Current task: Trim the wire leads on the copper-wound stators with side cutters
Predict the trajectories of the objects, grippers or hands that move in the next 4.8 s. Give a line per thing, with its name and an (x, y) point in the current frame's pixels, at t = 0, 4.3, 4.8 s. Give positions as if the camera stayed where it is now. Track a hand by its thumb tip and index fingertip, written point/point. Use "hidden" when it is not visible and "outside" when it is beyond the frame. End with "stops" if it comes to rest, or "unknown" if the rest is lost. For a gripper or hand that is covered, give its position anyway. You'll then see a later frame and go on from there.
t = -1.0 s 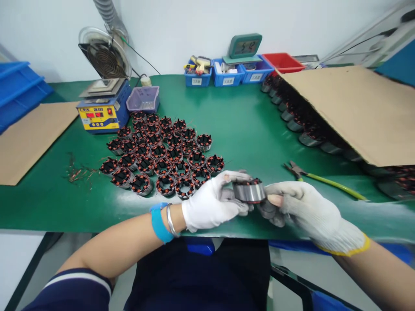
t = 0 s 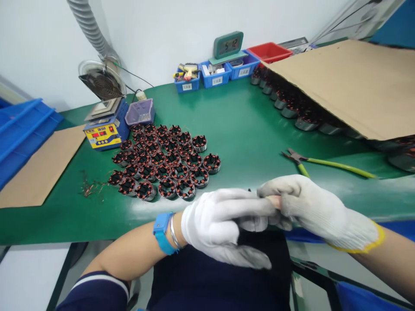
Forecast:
green-handled side cutters: (307, 163) outside (311, 171)
left hand: (257, 278)/(231, 234) (353, 219)/(341, 163) (258, 219)/(244, 178)
right hand: (256, 196)/(272, 213) outside (301, 179)/(294, 162)

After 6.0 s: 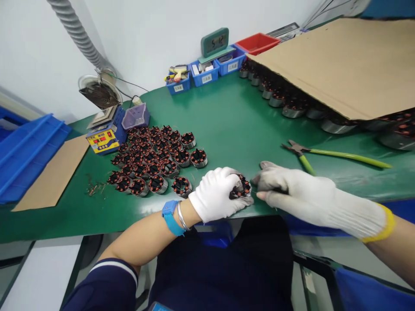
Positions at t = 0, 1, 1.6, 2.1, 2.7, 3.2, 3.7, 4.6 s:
left hand: (250, 199)/(239, 189) (253, 198)/(228, 149) (259, 209)/(225, 144) (252, 206)/(234, 150) (249, 203)/(235, 152) (255, 199)/(242, 161) (245, 198)/(243, 187) (246, 197)/(237, 189)
right hand: (255, 193)/(261, 200) (256, 171)/(261, 178) (247, 176)/(244, 176) (252, 187)/(257, 156) (252, 191)/(248, 193) (252, 186)/(258, 198) (251, 189)/(260, 198) (239, 190)/(251, 199)

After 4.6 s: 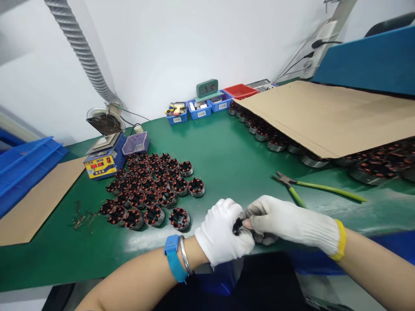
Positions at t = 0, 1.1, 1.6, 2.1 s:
copper-wound stator: (241, 226) (245, 223) (251, 229) (257, 244)
left hand: (244, 230)/(235, 222) (239, 208)/(244, 213) unknown
right hand: (237, 224)/(250, 233) (247, 213)/(266, 228) (259, 216)/(277, 234) (250, 226)/(273, 241)

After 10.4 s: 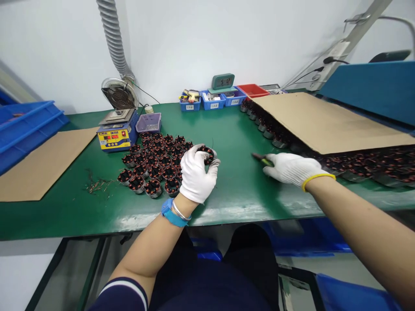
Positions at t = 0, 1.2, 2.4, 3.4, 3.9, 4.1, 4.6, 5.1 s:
copper-wound stator: (206, 155) (200, 156) (238, 196) (242, 197) (241, 197) (241, 196) (243, 195) (237, 193)
left hand: (214, 158)/(210, 156) (209, 152)/(204, 151) (248, 206)/(238, 172) (248, 211)/(233, 160) (246, 208)/(234, 160) (246, 207)/(235, 160) (244, 208)/(236, 161) (245, 205)/(240, 169)

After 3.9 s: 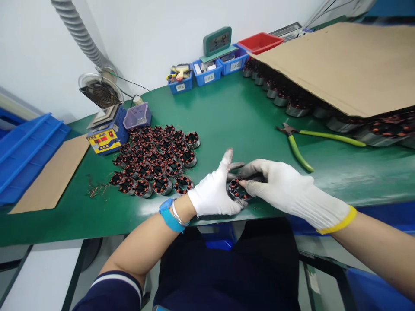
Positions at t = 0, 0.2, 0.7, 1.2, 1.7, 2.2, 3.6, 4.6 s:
copper-wound stator: (239, 190) (239, 188) (242, 188) (234, 186) (233, 185) (237, 188) (243, 188) (243, 171)
left hand: (246, 203)/(228, 145) (246, 202)/(230, 145) (244, 203)/(232, 146) (244, 200)/(237, 155) (243, 199)/(235, 156) (248, 194)/(245, 181) (246, 192)/(244, 187) (252, 197)/(242, 180)

